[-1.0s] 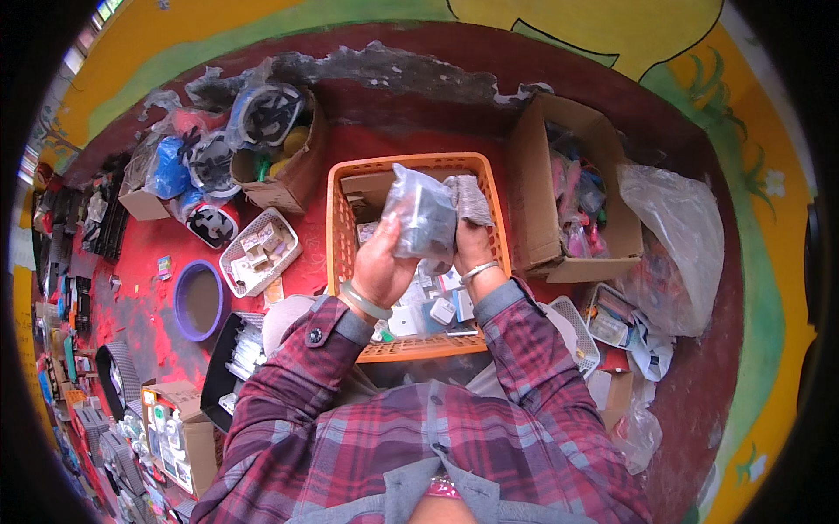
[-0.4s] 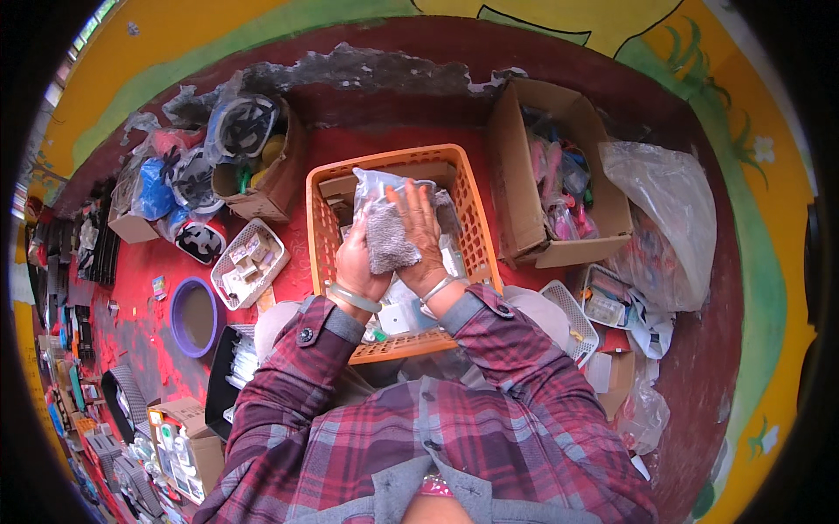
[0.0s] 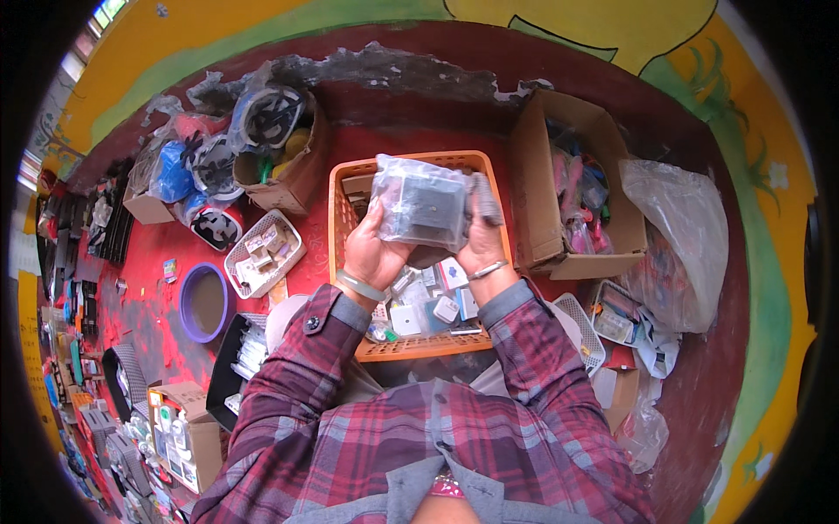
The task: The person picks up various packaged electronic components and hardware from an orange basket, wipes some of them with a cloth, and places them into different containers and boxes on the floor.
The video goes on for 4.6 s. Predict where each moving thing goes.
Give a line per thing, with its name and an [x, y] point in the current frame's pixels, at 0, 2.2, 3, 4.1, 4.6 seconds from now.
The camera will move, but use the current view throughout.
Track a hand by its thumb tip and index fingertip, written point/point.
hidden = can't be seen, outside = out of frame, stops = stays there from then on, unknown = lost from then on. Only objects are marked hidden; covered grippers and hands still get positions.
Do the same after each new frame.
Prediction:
white boxed component in clear plastic bag: [422, 204] [418, 249] [392, 207] [439, 249] [438, 256]
grey wiping cloth: [486, 199] [428, 243] [412, 257] [495, 204] [492, 209]
left hand: [379, 201]/[403, 184] [412, 234]/[437, 230] [382, 217]/[403, 207] [417, 234]/[431, 229] [425, 231]/[435, 235]
right hand: [481, 185]/[458, 178] [424, 222]/[425, 184] [411, 257]/[396, 218] [465, 224]/[464, 193] [461, 229]/[458, 197]

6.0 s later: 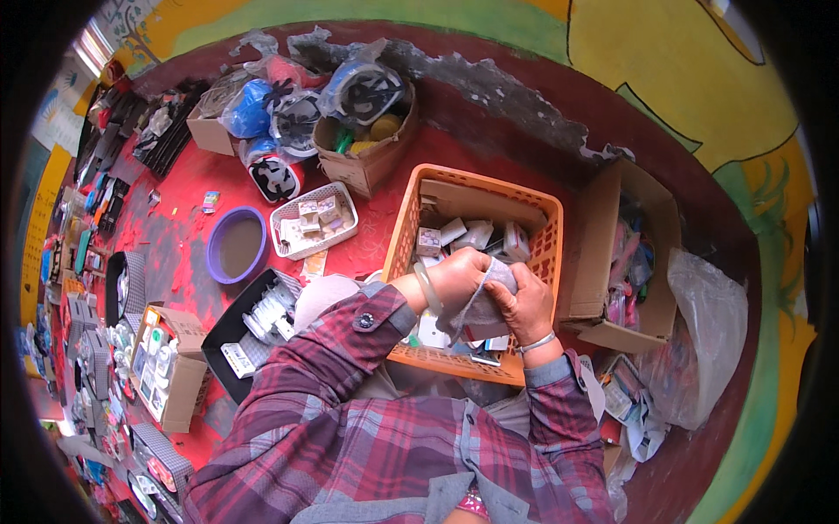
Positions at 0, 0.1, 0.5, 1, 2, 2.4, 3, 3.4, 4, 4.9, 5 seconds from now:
white boxed component in clear plastic bag: [480, 312] [480, 310] [501, 318] [461, 235] [472, 297] [474, 276] [433, 198] [464, 227] [481, 232] [503, 263] [506, 268]
grey wiping cloth: [488, 291] [492, 292] [501, 302] [558, 288] [501, 273] [510, 292] [564, 270] [571, 239] [530, 252] [551, 251] [557, 253]
left hand: [504, 287]/[508, 286] [505, 286]/[506, 286] [511, 290]/[515, 287] [438, 204]/[444, 206] [489, 268]/[487, 270] [483, 252]/[485, 255] [384, 172]/[396, 168] [426, 194]/[444, 190] [444, 198]/[466, 197] [498, 284]/[502, 272] [501, 287]/[505, 275]
right hand: [486, 284]/[507, 278] [495, 277]/[511, 281] [521, 264]/[527, 278] [599, 251]/[595, 268] [484, 281]/[492, 273] [498, 273]/[515, 271] [595, 250]/[578, 254] [616, 242]/[593, 219] [550, 230]/[529, 231] [538, 239]/[539, 239] [545, 241]/[545, 240]

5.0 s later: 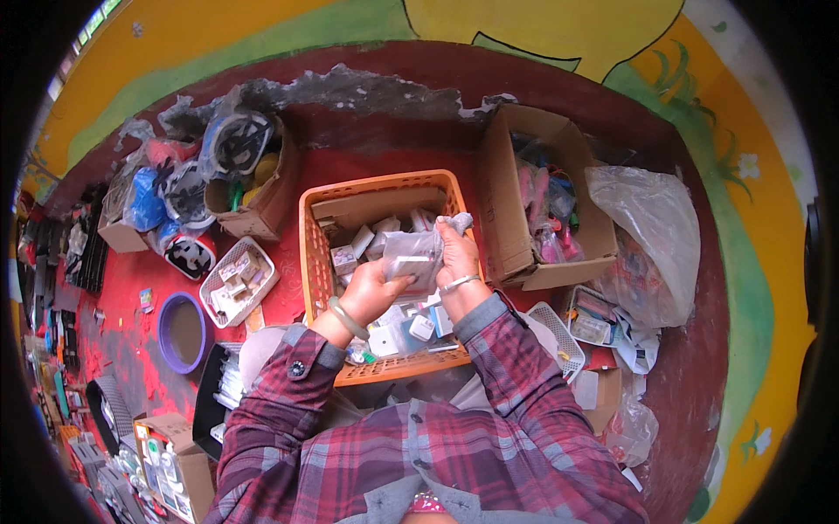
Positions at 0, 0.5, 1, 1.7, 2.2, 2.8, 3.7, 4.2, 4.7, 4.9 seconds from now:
white boxed component in clear plastic bag: [412, 259] [365, 229] [385, 239] [350, 224] [362, 219] [341, 218] [340, 215] [385, 213] [403, 261] [406, 280]
grey wiping cloth: [459, 224] [446, 211] [422, 223] [456, 200] [385, 242] [423, 237] [401, 243] [449, 218] [430, 237] [399, 244]
left hand: [411, 281]/[412, 268] [359, 240]/[367, 225] [386, 248]/[392, 238] [347, 228]/[353, 215] [339, 227]/[365, 220] [319, 220]/[334, 200] [345, 228]/[346, 206] [361, 241]/[369, 210] [405, 279]/[393, 243] [402, 278]/[396, 254]
right hand: [441, 218]/[442, 217] [490, 188]/[455, 184] [404, 222]/[411, 232] [467, 203]/[452, 191] [358, 292]/[351, 251] [460, 197]/[430, 195] [411, 237]/[403, 220] [446, 209]/[438, 198] [409, 250]/[411, 243] [409, 252]/[410, 247]

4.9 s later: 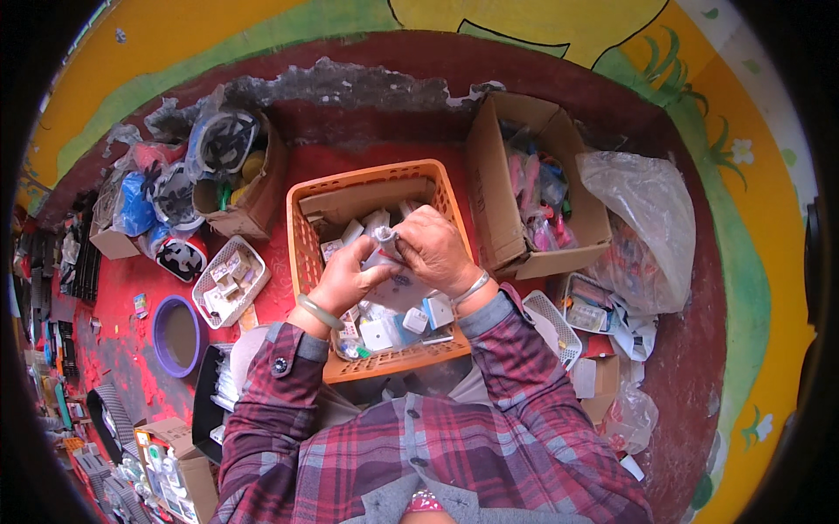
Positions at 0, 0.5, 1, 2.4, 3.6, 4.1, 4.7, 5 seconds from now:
white boxed component in clear plastic bag: [396, 272] [397, 269] [397, 276] [374, 282] [382, 254] [380, 234] [369, 214] [367, 220]
grey wiping cloth: [387, 236] [396, 237] [405, 230] [399, 257] [415, 226] [438, 229] [366, 237] [361, 229]
left hand: [392, 270]/[385, 247] [385, 253]/[383, 251] [381, 257]/[379, 258] [366, 250]/[357, 257] [354, 226]/[352, 239] [360, 229]/[378, 223] [350, 231]/[375, 220] [348, 233]/[370, 222]
right hand: [398, 244]/[398, 239] [401, 245]/[398, 234] [412, 232]/[422, 236] [398, 245]/[406, 245] [404, 220]/[396, 222] [451, 198]/[438, 194] [380, 257]/[378, 218] [364, 256]/[380, 209]

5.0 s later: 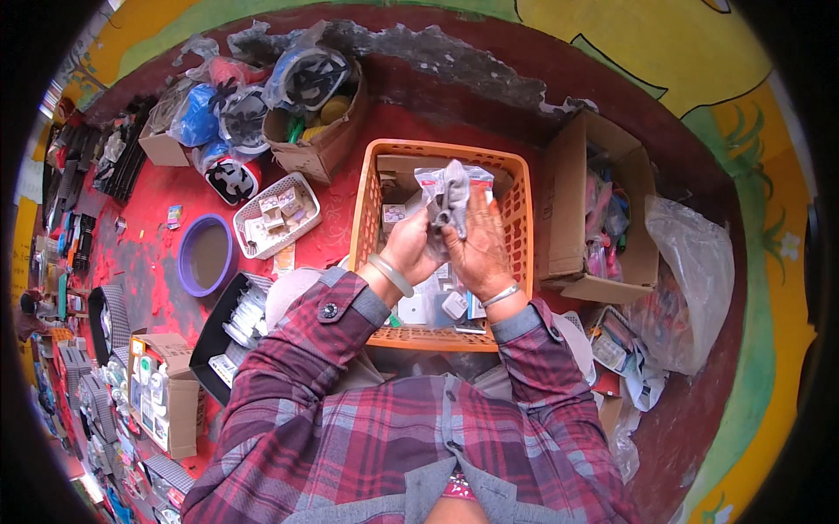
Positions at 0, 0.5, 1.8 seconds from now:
white boxed component in clear plastic bag: [455, 194] [457, 202] [455, 215]
grey wiping cloth: [450, 200] [543, 207] [481, 196]
right hand: [445, 227]/[473, 187] [575, 201]/[576, 181] [468, 215]/[475, 185]

